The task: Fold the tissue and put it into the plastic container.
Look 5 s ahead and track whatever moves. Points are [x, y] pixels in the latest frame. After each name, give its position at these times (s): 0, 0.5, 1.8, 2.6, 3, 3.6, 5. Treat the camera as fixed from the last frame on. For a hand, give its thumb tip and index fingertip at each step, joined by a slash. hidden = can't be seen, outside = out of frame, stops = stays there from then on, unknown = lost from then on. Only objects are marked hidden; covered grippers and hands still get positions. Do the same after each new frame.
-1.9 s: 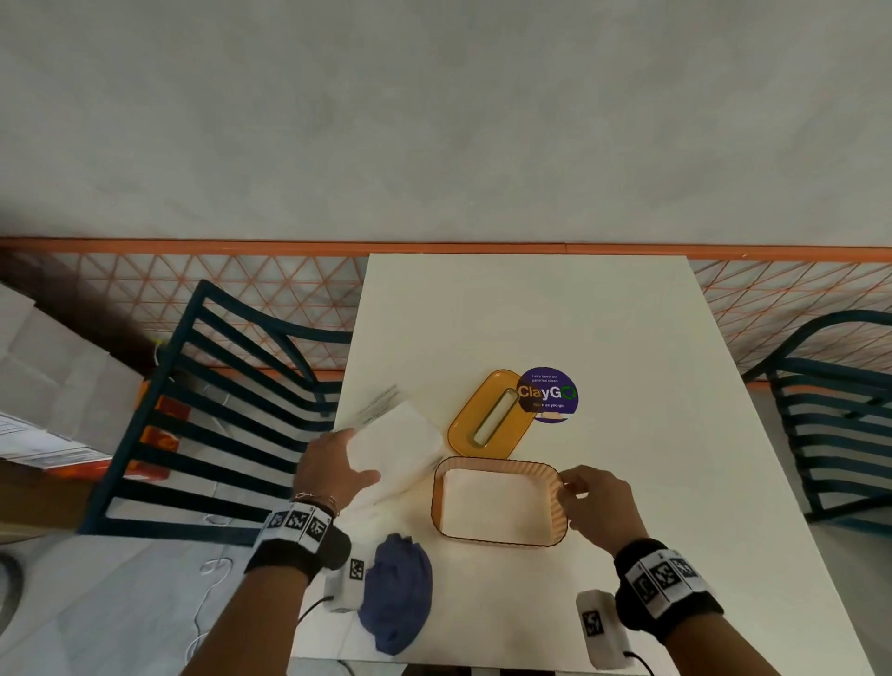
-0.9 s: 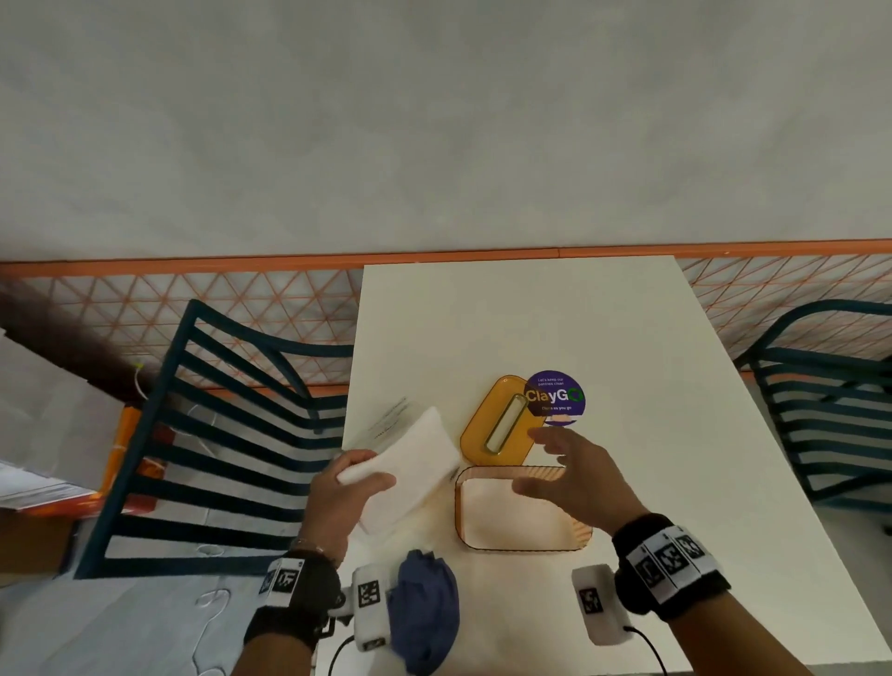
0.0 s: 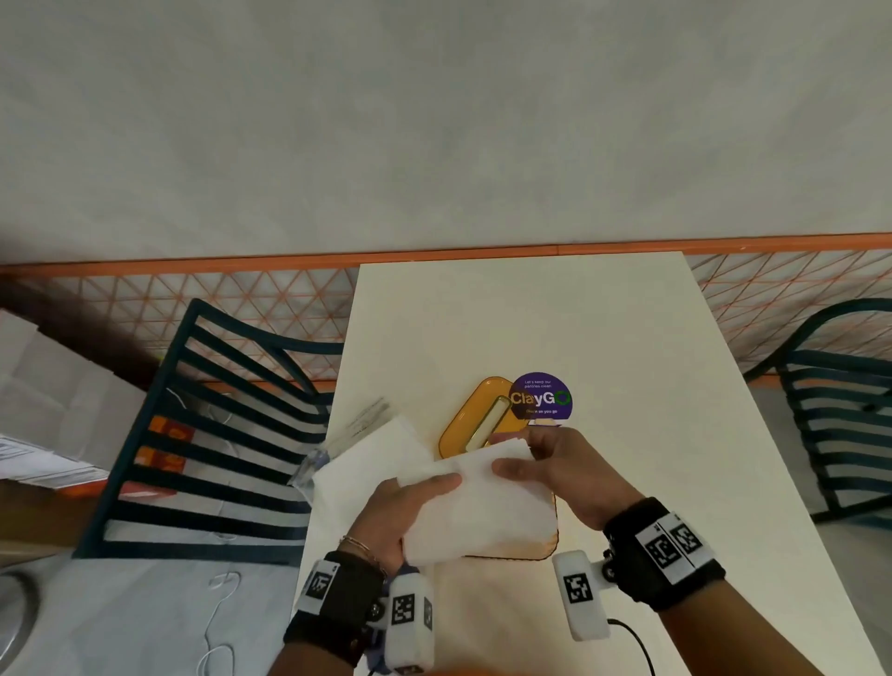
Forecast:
white tissue stack: [477, 503] [496, 499] [289, 413] [300, 408] [287, 420] [273, 426] [304, 439]
left hand: [460, 478]/[447, 480] [459, 477]/[440, 468] [363, 467]/[347, 439] [360, 459]/[354, 428] [348, 456]/[342, 427] [358, 458]/[355, 434] [346, 479]/[337, 463]
right hand: [495, 464]/[493, 444] [509, 432]/[507, 413] [352, 441]/[358, 415] [374, 456]/[360, 424] [394, 425]/[373, 423] [372, 416]/[348, 415] [385, 464]/[383, 443]

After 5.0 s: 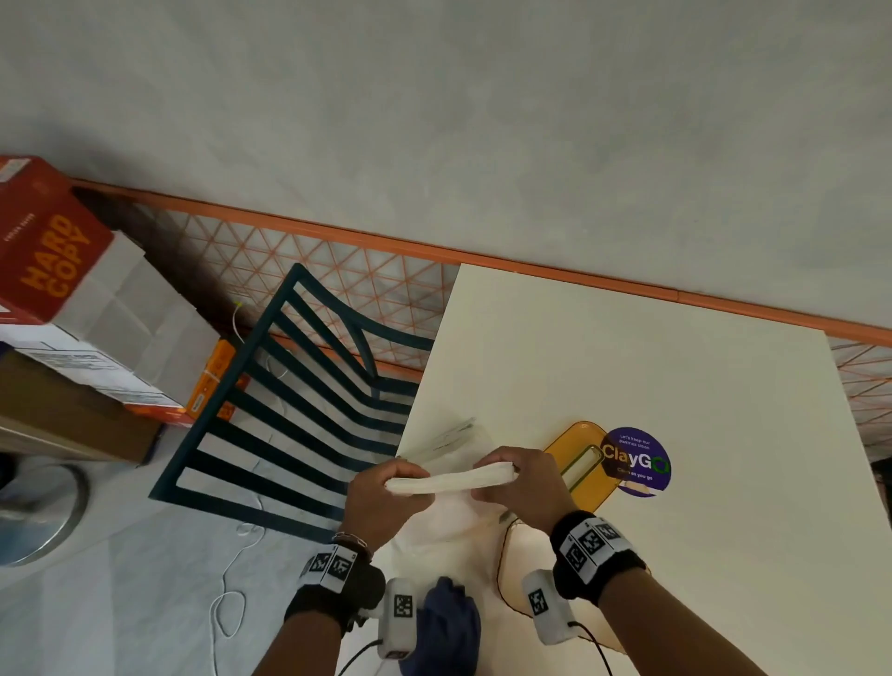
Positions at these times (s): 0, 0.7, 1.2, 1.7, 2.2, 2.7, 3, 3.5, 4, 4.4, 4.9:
white tissue stack: [452, 484] [610, 602] [634, 615] [650, 621] [653, 644] [653, 644] [653, 644] [653, 644] hidden hidden hidden
white tissue stack: hidden [445, 487] [445, 487] [445, 487] [464, 484] [464, 484] [464, 496] [537, 545] [609, 604] [612, 592] [596, 596]
left hand: [431, 499]/[427, 480] [545, 568]/[521, 518] [538, 570]/[534, 512] [545, 583]/[564, 560] [457, 498]/[438, 459] [457, 506]/[433, 467] [454, 509]/[441, 484] [517, 539]/[503, 514] [565, 582]/[561, 557] [592, 609]/[547, 547] [540, 583]/[526, 531]
right hand: [476, 497]/[477, 473] [621, 590]/[636, 602] [617, 573]/[618, 561] [608, 583]/[600, 546] [654, 559]/[647, 546] [653, 564]/[643, 561] [636, 555]/[649, 534] [633, 545]/[572, 539] [639, 595]/[611, 566] [642, 588]/[617, 556] [624, 596]/[620, 572]

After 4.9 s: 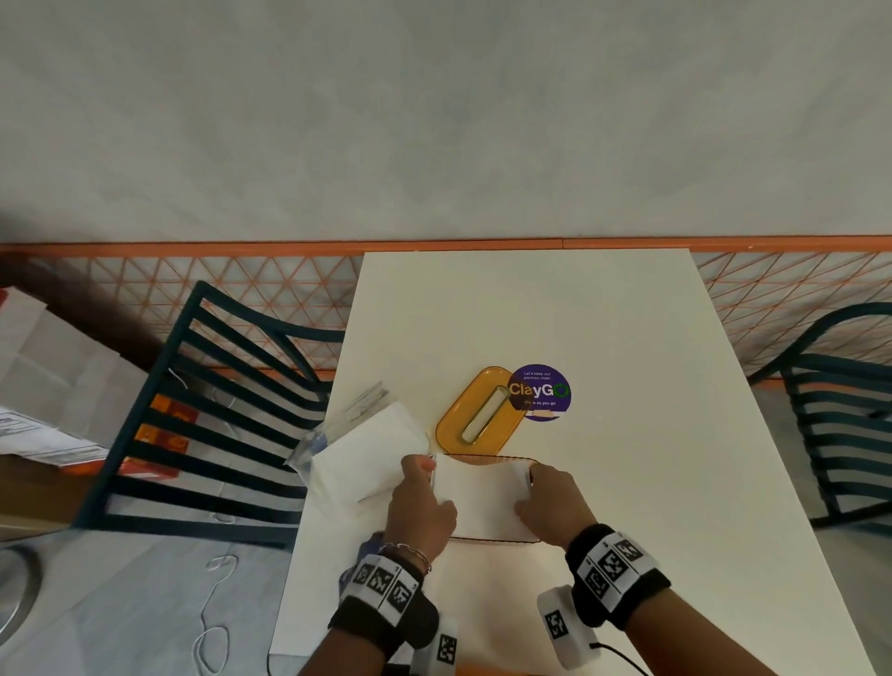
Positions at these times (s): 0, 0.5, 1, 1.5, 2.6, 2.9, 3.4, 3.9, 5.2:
white tissue stack: [365, 453] [365, 453] [365, 453] [381, 447] [403, 446] [447, 479] [471, 478] [483, 494] [491, 500]
left hand: [448, 507]/[430, 466] [454, 494]/[455, 462] [465, 497]/[472, 472] [379, 466]/[345, 426] [382, 479]/[380, 436] [433, 485]/[419, 445] [469, 488]/[424, 460] [445, 493]/[430, 444] [467, 501]/[471, 471]
right hand: [522, 500]/[522, 483] [530, 489]/[531, 468] [516, 500]/[500, 482] [548, 472]/[539, 466] [454, 462]/[461, 434] [482, 470]/[467, 456] [498, 480]/[487, 461] [516, 484]/[524, 481] [522, 506]/[506, 478]

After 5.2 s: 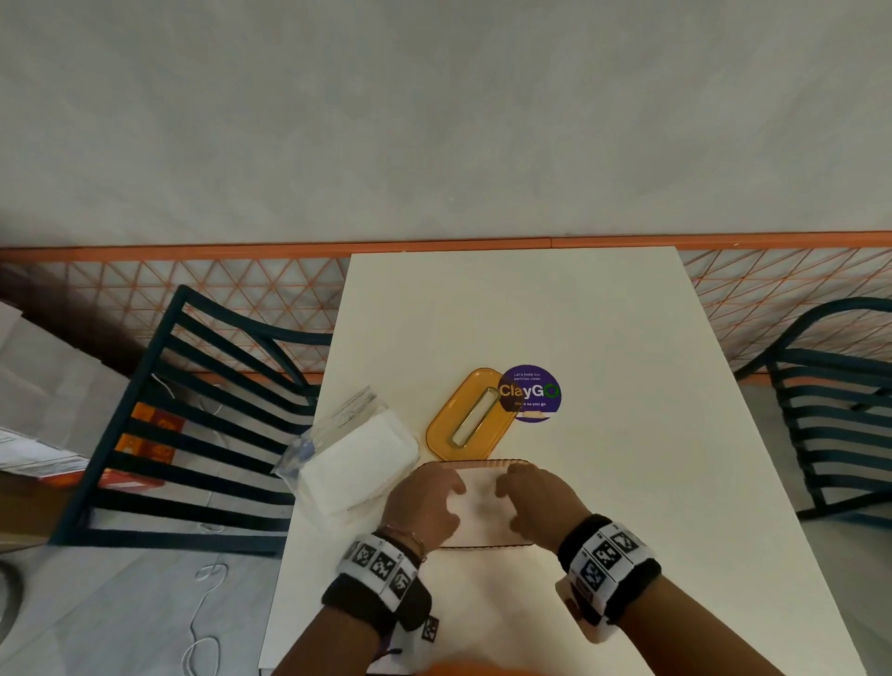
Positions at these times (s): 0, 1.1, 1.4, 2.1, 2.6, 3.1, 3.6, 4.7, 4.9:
white tissue stack: [358, 461] [362, 460] [355, 460] [445, 504] [478, 501] [482, 464] [474, 474] [467, 468] [482, 451]
left hand: [458, 506]/[462, 475] [352, 474]/[336, 459] [347, 459]/[330, 448] [427, 505]/[422, 471] [459, 529]/[454, 483] [484, 481]/[467, 460] [486, 491]/[467, 468] [479, 480]/[462, 464] [472, 490]/[459, 473]
right hand: [513, 510]/[497, 481] [537, 475]/[533, 465] [486, 465]/[499, 437] [473, 489]/[466, 471] [503, 520]/[500, 478] [476, 480]/[478, 432] [469, 483]/[464, 457] [459, 479]/[470, 455] [489, 446]/[492, 426]

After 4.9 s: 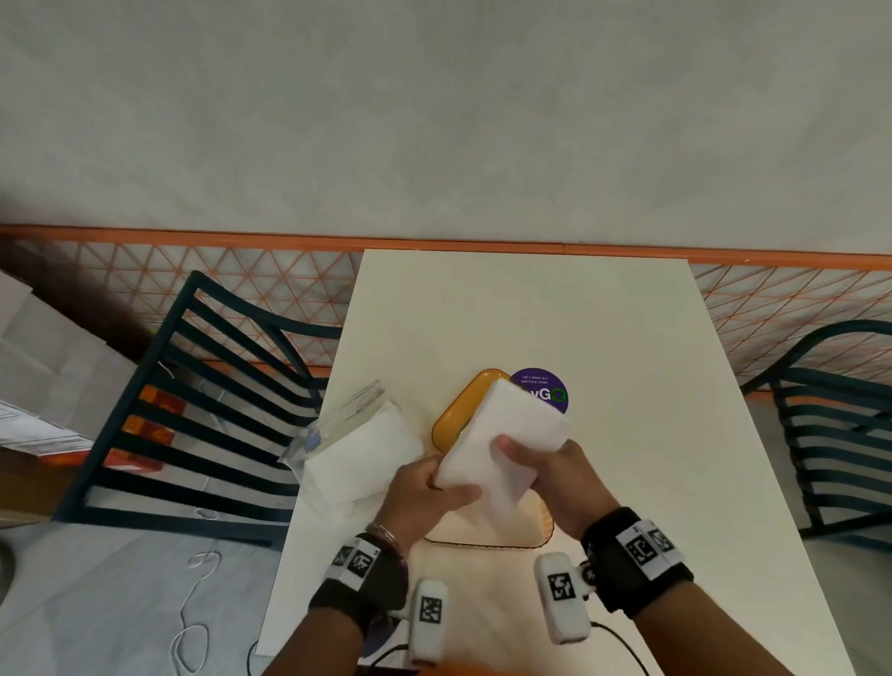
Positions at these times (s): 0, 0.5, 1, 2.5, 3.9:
white tissue stack: [500, 447] [486, 499] [487, 505] [481, 516] [481, 516]
white tissue stack: [361, 454] [361, 454] [361, 454] [375, 450] [421, 472]
left hand: [481, 488]/[467, 471] [440, 492]/[455, 480] [445, 486]/[433, 455] [368, 477]/[340, 434] [412, 485]/[400, 450]
right hand: [501, 445]/[503, 426] [519, 494]/[525, 488] [522, 502]/[530, 485] [541, 484]/[534, 467] [451, 469]/[441, 444]

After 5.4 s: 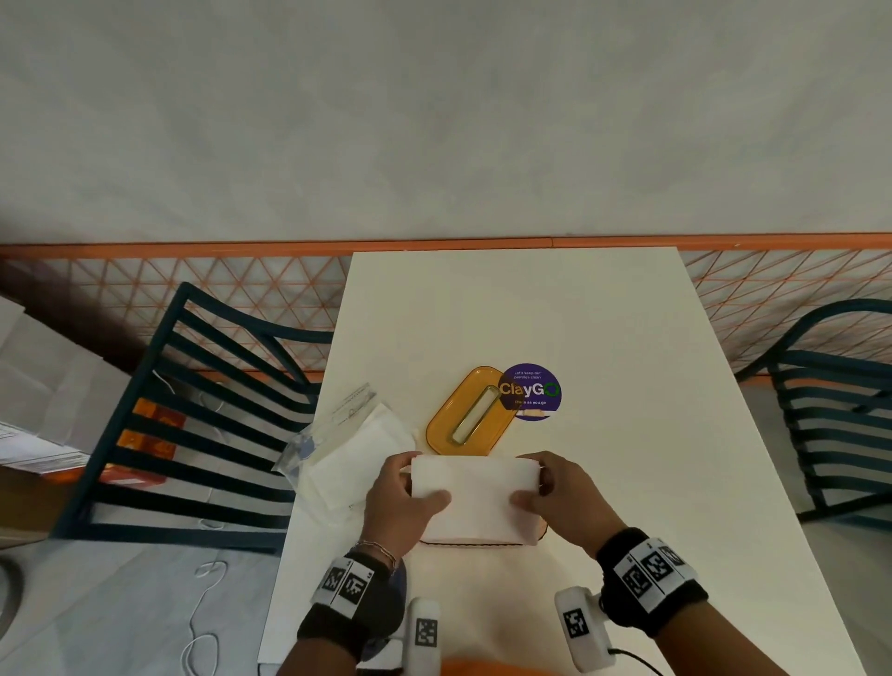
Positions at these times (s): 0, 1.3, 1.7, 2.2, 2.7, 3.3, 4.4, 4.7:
white tissue stack: [357, 460] [357, 460] [371, 450] [372, 455] stops
left hand: [450, 492]/[420, 454] [448, 518]/[462, 484] [364, 463]/[344, 430] [367, 495]/[336, 445] [367, 496]/[334, 446] [369, 494]/[338, 446] [366, 489]/[337, 442] [369, 479]/[340, 443]
right hand: [513, 496]/[516, 465] [526, 529]/[510, 481] [546, 481]/[537, 464] stops

